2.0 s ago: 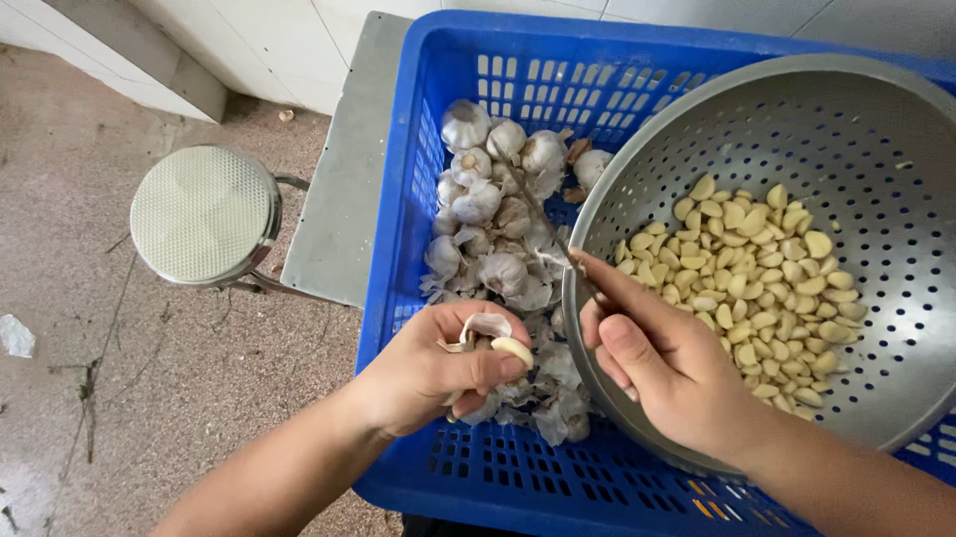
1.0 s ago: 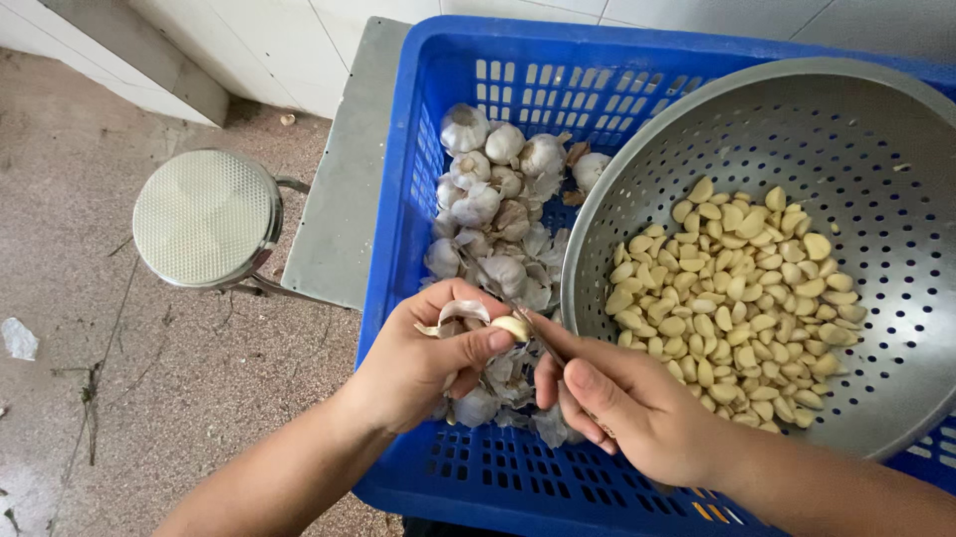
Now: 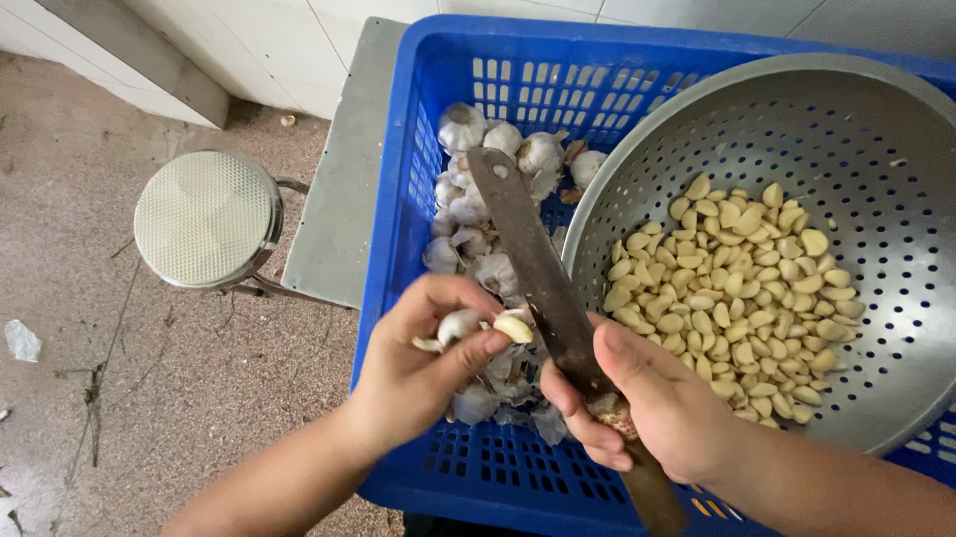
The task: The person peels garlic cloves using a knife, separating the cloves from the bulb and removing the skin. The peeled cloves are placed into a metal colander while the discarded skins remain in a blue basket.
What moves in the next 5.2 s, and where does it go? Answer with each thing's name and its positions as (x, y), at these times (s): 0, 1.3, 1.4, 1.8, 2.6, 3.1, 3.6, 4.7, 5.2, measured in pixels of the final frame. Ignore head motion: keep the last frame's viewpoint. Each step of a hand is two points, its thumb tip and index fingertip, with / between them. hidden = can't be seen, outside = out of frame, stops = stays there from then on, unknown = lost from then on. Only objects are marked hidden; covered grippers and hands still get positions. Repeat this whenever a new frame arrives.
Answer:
knife with wooden handle: (568, 331) (559, 334) (549, 315) (605, 442) (561, 325) (553, 333) (540, 355) (524, 351) (565, 320)
garlic clove: (512, 327) (499, 365) (505, 355) hidden hidden hidden hidden hidden hidden
garlic clove: hidden hidden hidden hidden (495, 291) (498, 317) (509, 339) (497, 323) (480, 310)
left hand: (504, 340)/(493, 301) (503, 384)/(485, 363) (514, 373)/(498, 348) (584, 251)/(609, 213) (487, 304)/(512, 295) (499, 336)/(493, 313) (496, 350)/(501, 333) (496, 341)/(508, 305) (478, 330)/(479, 304)
right hand: (614, 326)/(536, 333) (586, 330)/(533, 341) (562, 314)/(546, 354) (531, 352)/(510, 368) (580, 348)/(541, 290) (575, 351)/(538, 296) (568, 380)/(522, 332) (552, 383)/(512, 323) (596, 334)/(548, 292)

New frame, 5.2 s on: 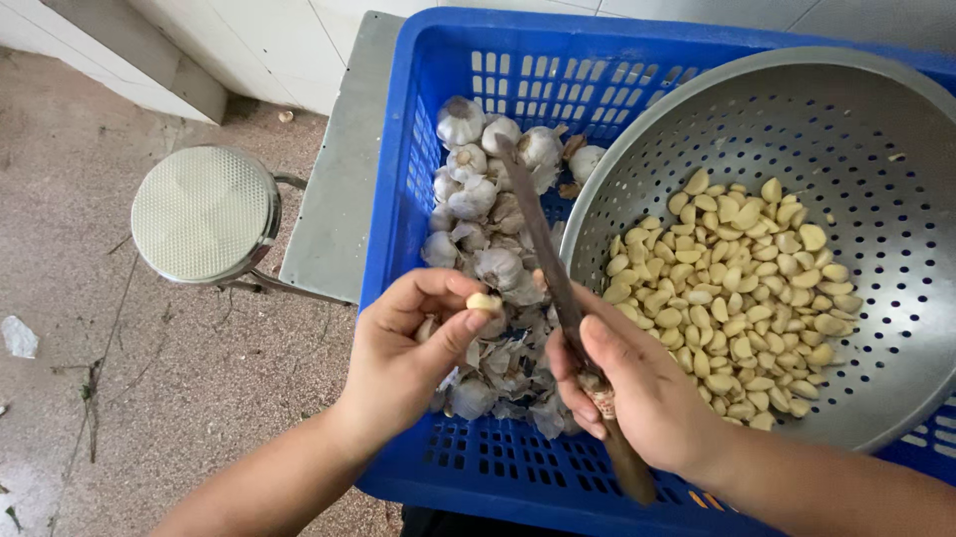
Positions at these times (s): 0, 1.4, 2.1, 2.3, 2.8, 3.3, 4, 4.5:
knife with wooden handle: (568, 313) (542, 331) (540, 349) (540, 340) (519, 347) (556, 327) (568, 394) (548, 326)
garlic clove: (482, 303) (502, 316) (500, 325) (499, 310) (482, 326) (487, 333) (526, 240) hidden
left hand: (480, 322)/(482, 296) (500, 338)/(500, 304) (495, 345)/(483, 325) (490, 332)/(486, 298) (494, 338)/(482, 313) (491, 348)/(487, 321) (535, 261)/(552, 205) (489, 311)/(514, 298)
right hand: (600, 327)/(551, 285) (574, 380)/(541, 304) (569, 362)/(520, 323) (571, 358)/(520, 317) (557, 390)/(523, 317) (582, 329)/(518, 318) (540, 335)/(517, 303) (573, 363)/(537, 289)

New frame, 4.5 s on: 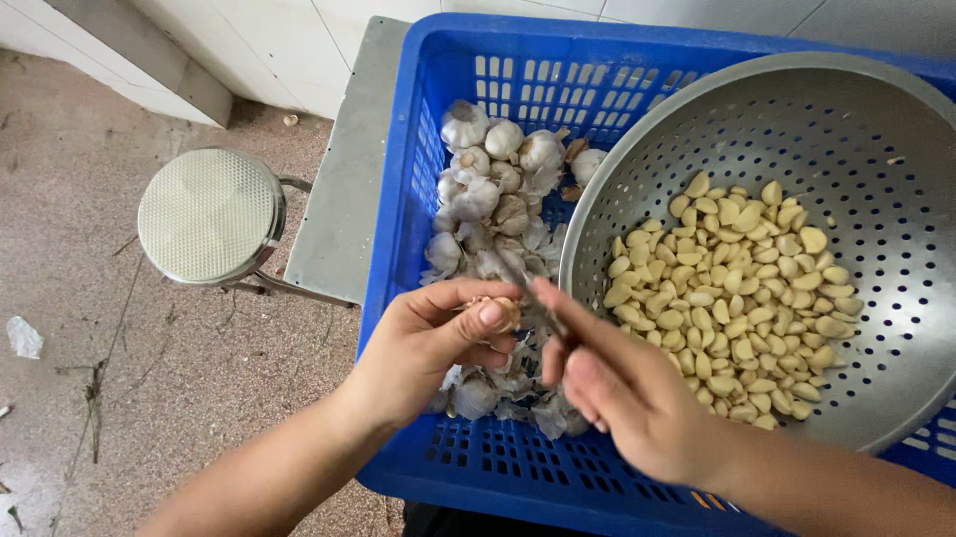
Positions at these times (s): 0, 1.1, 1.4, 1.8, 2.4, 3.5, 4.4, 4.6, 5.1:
knife with wooden handle: (550, 322) (528, 359) (525, 357) (576, 297) (531, 342) (544, 310) (540, 313) (546, 317) (559, 307)
garlic clove: (500, 313) (499, 340) (501, 358) (453, 293) (491, 321) (481, 303) (493, 287) (505, 292) (495, 290)
left hand: (491, 308)/(516, 296) (510, 356)/(494, 351) (508, 368)/(483, 341) (467, 319)/(468, 273) (499, 337)/(499, 306) (469, 312)/(468, 260) (482, 297)/(482, 271) (497, 305)/(493, 283) (487, 305)/(486, 286)
right hand: (574, 358)/(538, 286) (563, 400)/(516, 331) (568, 399)/(520, 342) (592, 317)/(549, 273) (558, 370)/(529, 296) (579, 332)/(534, 299) (564, 321)/(513, 290) (566, 319)/(514, 292) (580, 291)/(551, 336)

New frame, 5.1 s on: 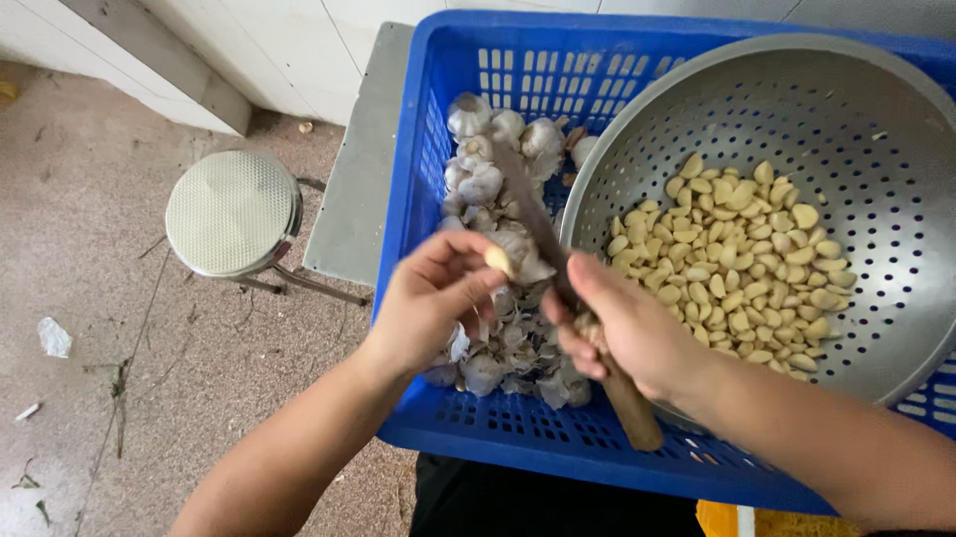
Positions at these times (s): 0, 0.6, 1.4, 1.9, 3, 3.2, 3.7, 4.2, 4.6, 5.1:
knife with wooden handle: (560, 280) (637, 403) (629, 261) (618, 280) (522, 327) (540, 311) (525, 327) (548, 315) (531, 313) (528, 331)
garlic clove: hidden hidden hidden hidden hidden (516, 311) (512, 302) (510, 310) (504, 307) (504, 289)
left hand: (492, 275)/(490, 258) (554, 398)/(567, 383) (485, 379)/(517, 374) (528, 361)/(552, 318) (498, 315)/(515, 295) (507, 321)/(517, 309) (499, 331)/(502, 301) (495, 321)/(488, 303) (513, 318)/(496, 297) (481, 309)/(475, 264)
right hand: (579, 263)/(553, 310) (571, 300)/(543, 303) (640, 239)/(588, 249) (626, 288)/(596, 238) (542, 366)/(524, 287) (565, 340)/(530, 291) (545, 353)/(518, 286) (582, 311)/(520, 297) (564, 321)/(517, 299) (548, 363)/(526, 286)

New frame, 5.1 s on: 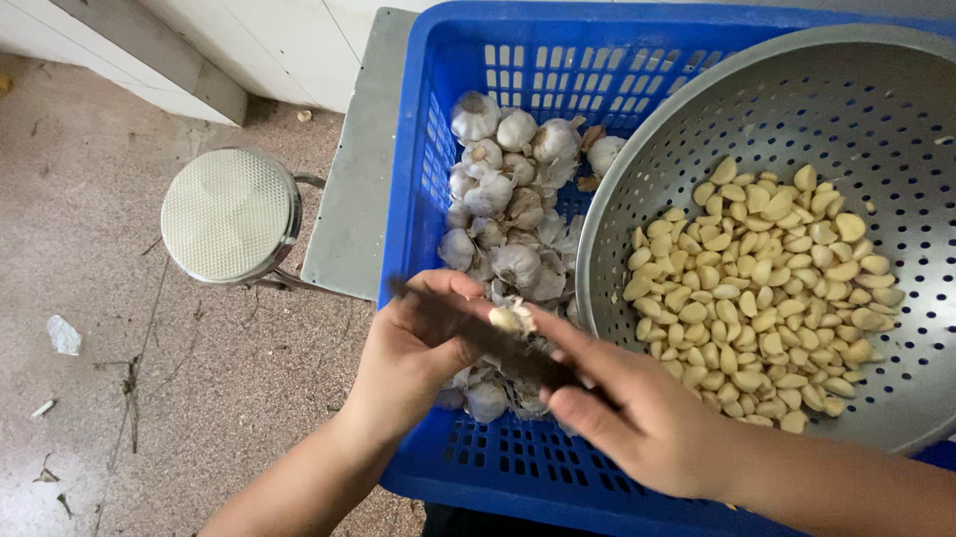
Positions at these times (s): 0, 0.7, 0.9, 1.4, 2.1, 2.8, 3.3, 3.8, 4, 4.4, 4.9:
knife with wooden handle: (535, 365) (639, 458) (663, 468) (574, 378) (724, 329) (768, 308) (694, 341) (607, 367) (600, 376) (608, 364) (668, 298)
garlic clove: (508, 319) (668, 323) hidden hidden hidden hidden hidden hidden hidden hidden hidden
whole garlic bulb: (515, 264) (515, 264) (515, 264) (515, 264) (522, 263) (578, 294) (579, 286) (568, 303) (571, 323) (569, 322) (562, 315)
left hand: (484, 342)/(476, 292) (642, 342)/(655, 296) (814, 334)/(835, 263) (562, 242)/(564, 206) (519, 281)/(538, 252) (609, 301)/(618, 262) (594, 324)/(600, 242) (591, 375)/(608, 263) (591, 395)/(605, 287) (604, 373)/(581, 278) (601, 376)/(586, 276)
right hand: (557, 402)/(531, 314) (563, 340)/(549, 381) (558, 348)/(543, 386) (560, 350)/(537, 312) (732, 403)/(694, 312) (749, 356)/(753, 272) (699, 385)/(664, 277) (637, 408)/(630, 284) (625, 417)/(632, 284) (637, 403)/(629, 282) (723, 312)/(627, 318)

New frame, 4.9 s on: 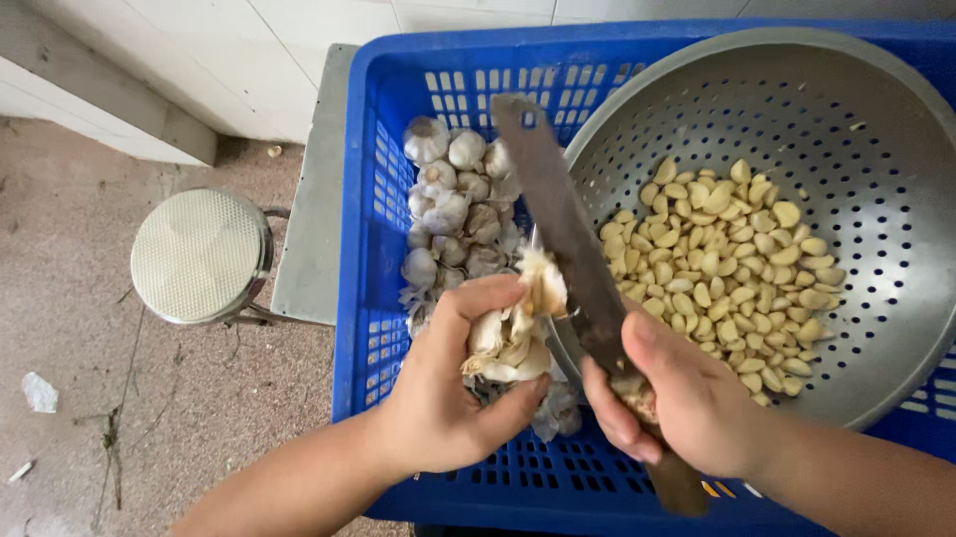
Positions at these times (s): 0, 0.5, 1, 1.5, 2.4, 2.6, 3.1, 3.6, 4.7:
knife with wooden handle: (595, 306) (557, 325) (552, 308) (546, 318) (543, 323) (543, 331) (531, 345) (530, 353) (535, 339)
whole garlic bulb: (511, 331) (495, 321) (494, 361) (517, 342) (445, 290) (443, 290) (508, 314) (509, 320) (495, 327)
left hand: (539, 387)/(509, 293) (500, 322)/(489, 307) (503, 337)/(486, 344) (510, 355)/(492, 332) (442, 274)/(433, 224) (428, 272)/(457, 245) (495, 336)/(498, 296) (507, 346)/(493, 316) (510, 337)/(497, 329)
right hand: (640, 315)/(563, 329) (581, 309)/(560, 371) (532, 375)/(514, 339) (524, 362)/(513, 351) (565, 325)/(531, 292) (550, 328)/(509, 303) (553, 381)/(528, 299) (546, 388)/(528, 304) (563, 367)/(521, 304)

